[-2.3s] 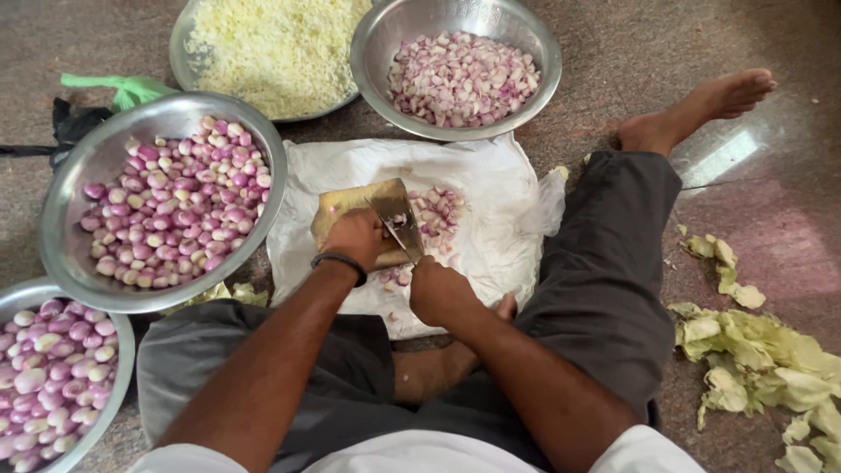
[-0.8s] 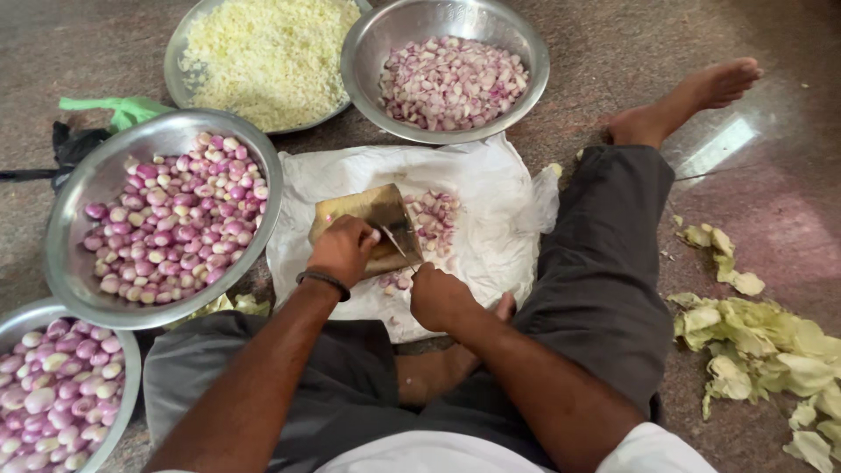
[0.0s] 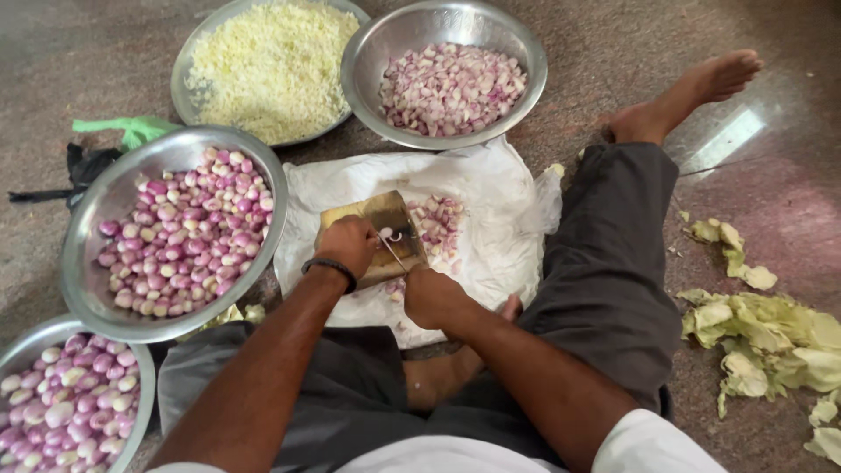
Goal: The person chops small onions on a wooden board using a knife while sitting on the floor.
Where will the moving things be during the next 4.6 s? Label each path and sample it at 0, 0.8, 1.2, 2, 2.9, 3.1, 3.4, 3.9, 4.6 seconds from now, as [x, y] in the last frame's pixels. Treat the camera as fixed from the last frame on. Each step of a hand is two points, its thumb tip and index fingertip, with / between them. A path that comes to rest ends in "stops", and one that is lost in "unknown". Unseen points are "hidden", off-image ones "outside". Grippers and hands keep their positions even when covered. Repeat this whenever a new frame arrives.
dark-handled kitchen knife: [399, 261] [398, 266] [401, 254] [404, 259] [425, 257] stops
small peeled purple onions, second handful: hidden hidden hidden hidden hidden hidden hidden [132, 256] [380, 232]
left hand: [379, 239]/[373, 239] [376, 239]/[370, 241] [375, 235]/[371, 233] [377, 233]/[374, 234] [184, 265]/[131, 236] [190, 289]/[148, 259] [187, 266]/[172, 257] [158, 245]/[167, 252] [387, 239]/[382, 230]
right hand: [412, 294]/[422, 290] [406, 290]/[418, 294] [422, 290]/[429, 284] [421, 289]/[429, 285] [417, 280]/[435, 282] [418, 279]/[434, 285] [421, 281]/[438, 286] [428, 282]/[444, 286] [426, 282]/[440, 294]

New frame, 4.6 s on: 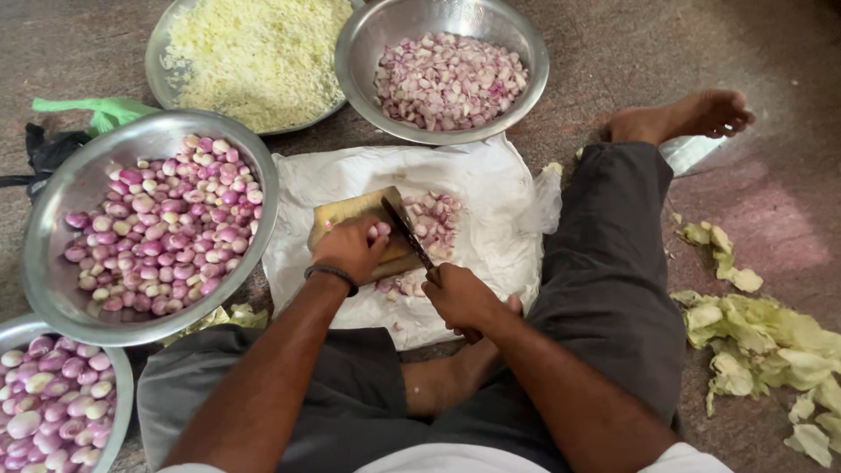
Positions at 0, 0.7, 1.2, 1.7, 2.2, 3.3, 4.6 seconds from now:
right hand: [426, 284]/[441, 297] [437, 298]/[447, 295] [420, 289]/[431, 288] [421, 290]/[431, 296] [429, 285]/[443, 281] [425, 287]/[429, 278] [423, 292]/[435, 285]

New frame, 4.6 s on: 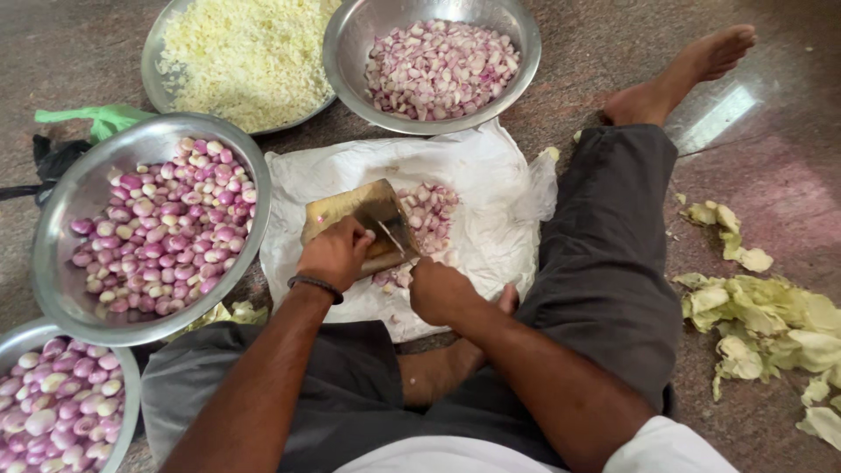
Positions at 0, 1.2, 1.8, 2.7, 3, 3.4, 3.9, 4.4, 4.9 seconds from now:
dark-handled kitchen knife: [407, 256] [403, 251] [387, 259] [408, 253] [399, 259] [391, 257] [386, 261] [400, 252] [396, 257]
right hand: [414, 285]/[427, 278] [406, 282]/[418, 276] [397, 290]/[406, 291] [410, 281]/[427, 279] [405, 292]/[419, 287] [399, 287]/[405, 280] [394, 291]/[404, 288] [410, 283]/[423, 276] [410, 291]/[415, 282]

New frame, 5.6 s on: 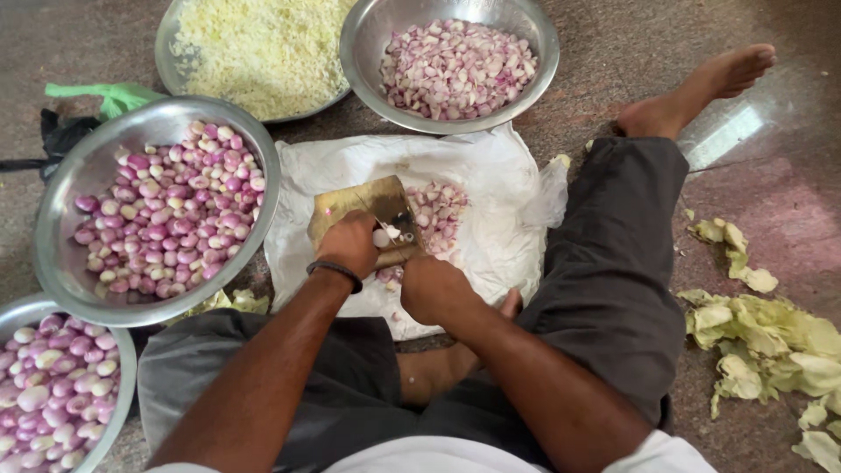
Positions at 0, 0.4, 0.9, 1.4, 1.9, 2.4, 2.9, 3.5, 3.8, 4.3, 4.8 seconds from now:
dark-handled kitchen knife: [401, 252] [402, 253] [427, 245] [422, 251] [403, 254] [414, 246] [408, 250] [419, 247] [411, 248] [406, 248] [430, 236]
small peeled purple onions, second handful: [378, 236] [384, 228] [354, 222] [379, 233] [382, 225] [379, 226] [387, 223] [385, 223] [387, 227] [386, 223] [363, 221]
left hand: [374, 239]/[373, 231] [377, 230]/[370, 230] [359, 217]/[359, 211] [377, 238]/[371, 223] [378, 233]/[370, 228] [381, 230]/[373, 225] [384, 227]/[374, 225] [384, 222]/[379, 218] [381, 223]/[377, 223] [383, 227]/[378, 227] [365, 228]/[372, 214]
right hand: [413, 286]/[419, 280] [403, 278]/[414, 280] [427, 269]/[436, 281] [427, 278]/[439, 272] [413, 283]/[419, 276] [417, 274]/[430, 274] [414, 280]/[425, 278] [431, 282]/[439, 278] [422, 280]/[430, 274] [410, 277]/[425, 283] [432, 263]/[444, 277]

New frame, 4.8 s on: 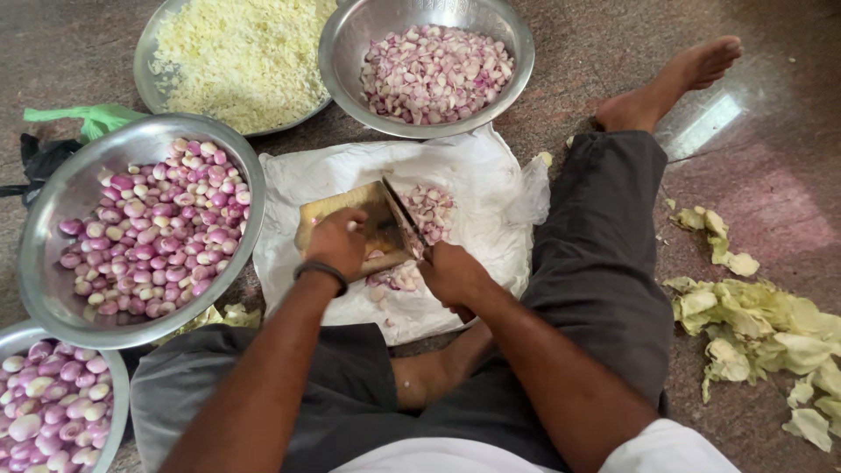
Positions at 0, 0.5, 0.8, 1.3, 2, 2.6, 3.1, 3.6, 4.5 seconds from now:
dark-handled kitchen knife: [420, 239] [414, 252] [390, 257] [388, 260] [391, 258] [391, 256] [422, 250] [405, 270] [420, 269]
small peeled purple onions, third handful: hidden hidden hidden hidden hidden hidden hidden [129, 264] [279, 232]
left hand: [356, 233]/[362, 219] [366, 227]/[357, 223] [359, 235]/[353, 228] [360, 235]/[356, 233] [353, 227]/[352, 226] [365, 232]/[359, 225] [178, 253]/[126, 235] [139, 257]/[133, 256] [279, 212]/[288, 206]
right hand: [424, 266]/[435, 280] [414, 280]/[431, 277] [404, 289]/[409, 285] [403, 291]/[412, 291] [406, 290]/[415, 284] [400, 285]/[416, 290] [416, 273]/[433, 284] [405, 295]/[425, 293] [416, 292]/[432, 305]

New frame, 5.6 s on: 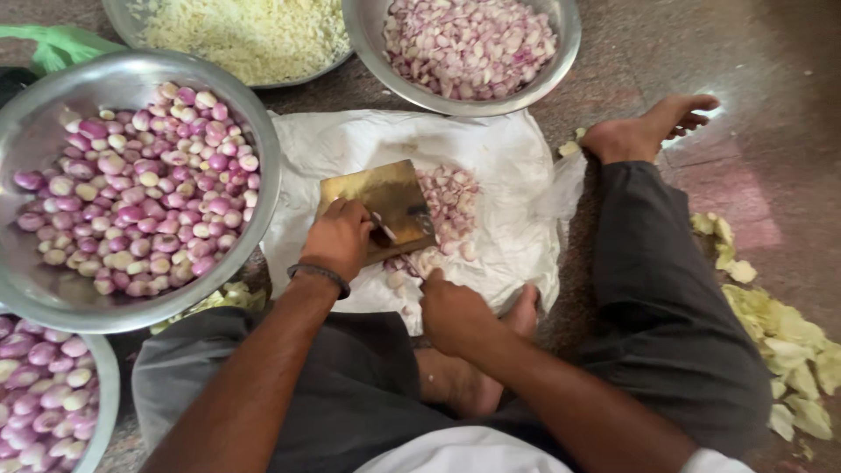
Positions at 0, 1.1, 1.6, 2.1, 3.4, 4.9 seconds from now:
dark-handled kitchen knife: [414, 263] [419, 270] [416, 266] [399, 274] [405, 268] [413, 257]
small peeled purple onions, third handful: [371, 221] [368, 220] [374, 219] hidden [376, 221] [334, 206]
left hand: [368, 224]/[363, 218] [369, 219]/[359, 206] [362, 216]/[361, 216] [328, 188]/[328, 205] [373, 224]/[370, 224] [349, 209]/[347, 198]
right hand: [422, 304]/[436, 287] [430, 307]/[446, 296] [427, 301]/[438, 289] [404, 306]/[420, 302] [413, 297]/[426, 287] [413, 283]/[427, 280]

